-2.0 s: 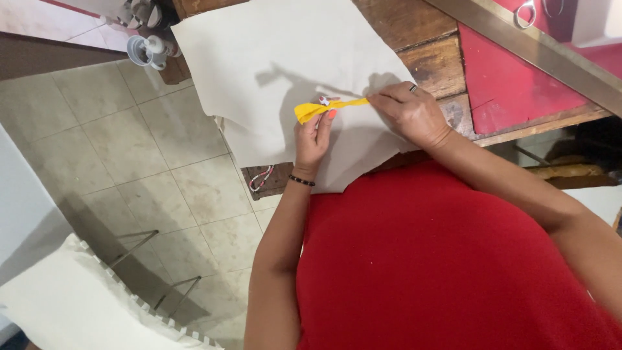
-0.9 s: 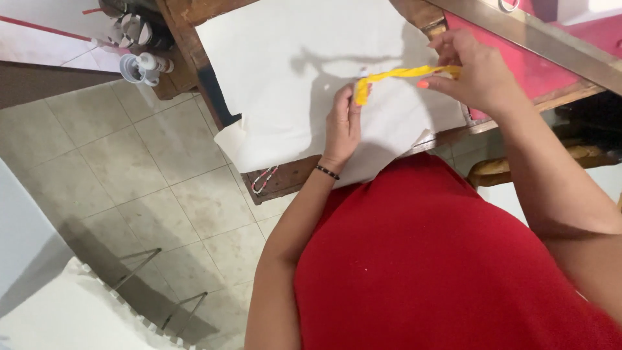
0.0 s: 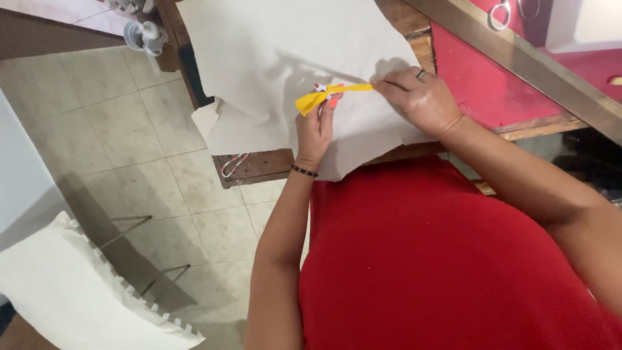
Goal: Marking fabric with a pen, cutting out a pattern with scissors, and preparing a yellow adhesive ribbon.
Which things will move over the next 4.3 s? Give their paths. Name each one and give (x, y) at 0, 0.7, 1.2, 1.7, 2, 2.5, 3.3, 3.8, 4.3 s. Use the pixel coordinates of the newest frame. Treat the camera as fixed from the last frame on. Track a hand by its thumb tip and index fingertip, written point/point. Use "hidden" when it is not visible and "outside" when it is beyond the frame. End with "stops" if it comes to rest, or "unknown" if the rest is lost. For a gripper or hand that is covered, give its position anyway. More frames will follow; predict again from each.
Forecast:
white and red pen: (320, 89) (334, 80) (350, 35) (331, 70) (319, 84) (329, 101) (324, 91) (325, 96) (359, 79)
yellow ribbon: (331, 91) (339, 86) (354, 45) (339, 75) (331, 85) (341, 99) (336, 94) (349, 93) (391, 74)
white fabric piece: (301, 76) (301, 76) (301, 76) (301, 76) (301, 76) (301, 76) (277, 80) (297, 72) (332, 70)
left hand: (332, 102)/(334, 93) (339, 89)/(335, 76) (345, 48)/(360, 43) (324, 82)/(326, 67) (327, 102)/(322, 87) (339, 118)/(336, 104) (336, 102)/(333, 89) (343, 104)/(342, 96) (362, 93)/(366, 82)
right hand: (385, 89)/(381, 87) (385, 91)/(382, 88) (389, 87)/(385, 81) (387, 94)/(384, 90) (386, 93)/(383, 90) (387, 95)/(383, 89) (389, 102)/(383, 98) (390, 99)/(400, 84) (443, 53)/(448, 36)

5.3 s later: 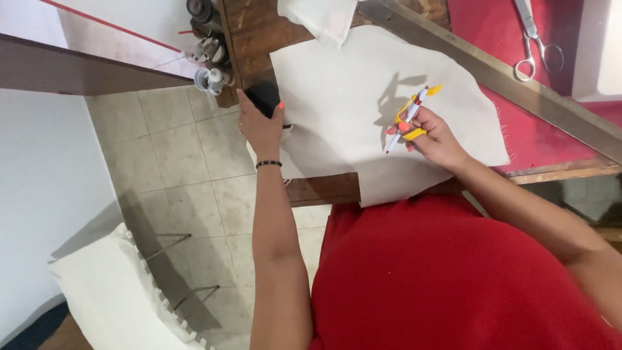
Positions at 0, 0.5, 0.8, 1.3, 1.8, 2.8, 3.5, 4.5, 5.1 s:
white and red pen: (406, 119) (405, 121) (402, 120) (382, 121) (373, 126) (388, 135) (406, 131) (388, 141) (392, 106)
yellow ribbon: (409, 110) (408, 112) (402, 109) (382, 115) (389, 124) (411, 126) (421, 122) (405, 130) (408, 103)
black phone with beaded strap: (264, 100) (276, 71) (319, 90) (294, 97) (295, 103) stops
left hand: (281, 107)/(239, 91) (296, 70)/(243, 28) (332, 82)/(293, 59) (310, 88)/(269, 73) (366, 144)/(362, 137) (377, 150)/(385, 132) (404, 139)/(406, 133) (391, 147)/(397, 138) (393, 112)/(398, 105)
right hand: (400, 128)/(397, 120) (401, 131)/(396, 125) (396, 130)/(391, 123) (381, 135)/(374, 125) (402, 130)/(394, 121) (435, 144)/(426, 140) (442, 128)/(441, 124) stops

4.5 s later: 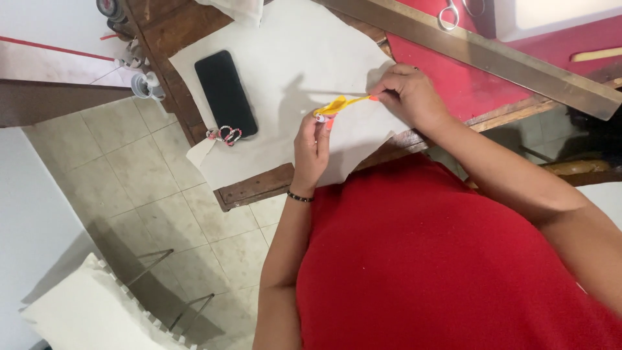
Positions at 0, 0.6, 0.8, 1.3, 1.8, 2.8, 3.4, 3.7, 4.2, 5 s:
white and red pen: (322, 119) (318, 81) (331, 62) (345, 43) (315, 73) (356, 88) (378, 48) (380, 40) (372, 59) (403, 90)
yellow ribbon: (339, 104) (336, 76) (347, 65) (357, 48) (331, 76) (344, 73) (365, 66) (364, 67) (362, 74) (402, 91)
left hand: (326, 124)/(330, 114) (321, 87)/(324, 79) (337, 68)/(338, 59) (350, 55)/(350, 43) (315, 76)/(322, 62) (355, 103)/(346, 76) (346, 134)/(353, 123) (350, 108)/(344, 106) (351, 101)/(348, 108) (360, 135)/(357, 129)
right hand: (374, 93)/(372, 93) (375, 93)/(375, 94) (375, 94)/(373, 94) (374, 93)/(375, 95) (375, 98)/(373, 91) (350, 94)/(356, 81) (364, 69)/(381, 48) (360, 64)/(389, 47) (358, 74)/(373, 58) (376, 94)/(376, 81)

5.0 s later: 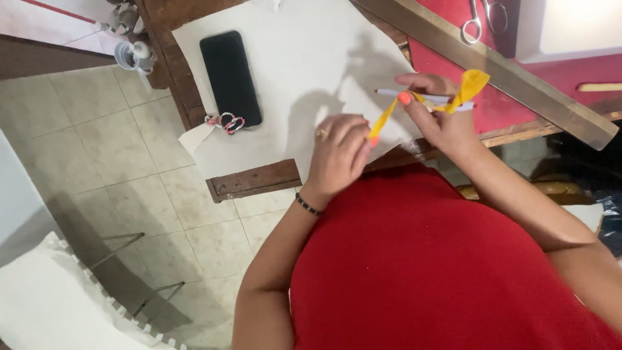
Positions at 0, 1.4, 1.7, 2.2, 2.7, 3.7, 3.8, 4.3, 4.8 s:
white and red pen: (425, 98) (403, 97) (402, 96) (401, 95) (411, 88) (405, 30) (398, 60) (409, 36) (403, 45)
yellow ribbon: (423, 99) (404, 107) (403, 106) (402, 105) (391, 94) (384, 71) (375, 85) (395, 82) (382, 78)
left hand: (374, 139)/(370, 133) (378, 151)/(375, 145) (377, 151)/(375, 145) (377, 150)/(374, 145) (357, 112)/(358, 111) (351, 111)/(355, 109) (351, 113)/(356, 111) (358, 127)/(365, 131) (362, 98)/(356, 101)
right hand: (396, 100)/(398, 85) (373, 98)/(373, 95) (372, 99)/(372, 96) (372, 97)/(373, 93) (387, 108)/(385, 72) (394, 54)/(400, 53) (394, 73)/(398, 57) (411, 62)/(423, 56) (383, 61)/(397, 61)

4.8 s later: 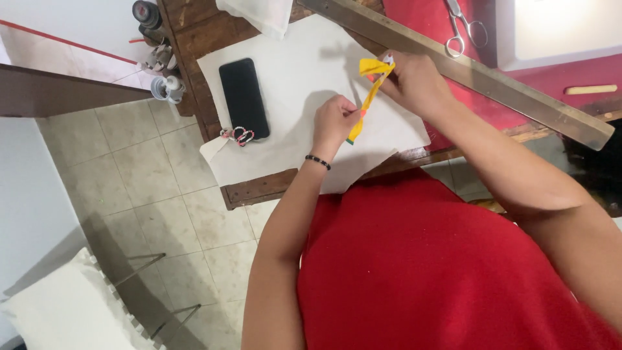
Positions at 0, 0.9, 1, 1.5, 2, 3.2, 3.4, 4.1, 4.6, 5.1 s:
white and red pen: (388, 61) (383, 48) (379, 43) (384, 33) (380, 44) (379, 60) (381, 53) (379, 85) (383, 103) (371, 107)
yellow ribbon: (373, 91) (376, 82) (375, 79) (376, 74) (372, 82) (368, 91) (363, 105) (355, 105) (366, 124) (368, 132)
left hand: (359, 111)/(353, 114) (362, 111)/(348, 111) (362, 111)/(348, 111) (363, 111)/(348, 112) (360, 110)/(362, 107) (362, 116)/(352, 118) (365, 115)/(355, 118) (357, 122)/(349, 113) (354, 115)/(358, 107) (353, 122)/(358, 115)
right hand: (371, 76)/(384, 75) (380, 63)/(385, 55) (376, 55)/(379, 46) (376, 46)/(381, 33) (365, 59)/(377, 46) (366, 71)/(374, 64) (368, 64)/(375, 61) (376, 95)/(374, 84) (383, 120)/(380, 102) (389, 117)/(377, 107)

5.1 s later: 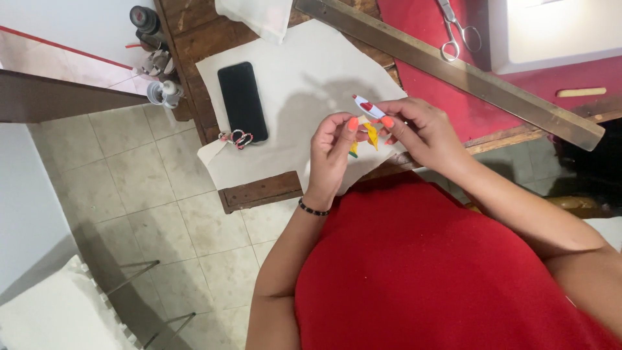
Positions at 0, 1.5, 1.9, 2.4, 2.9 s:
white and red pen: (371, 109) (384, 130) (378, 132) (380, 138) (389, 135)
yellow ribbon: (368, 133) (380, 119) (376, 121) (375, 120) (382, 122)
left hand: (353, 124)/(358, 118) (376, 144)/(374, 125) (371, 144)/(368, 128) stops
right hand: (389, 119)/(376, 109) (395, 140)/(389, 125) (387, 141)/(384, 126) (378, 146)/(384, 124) (388, 143)/(386, 117)

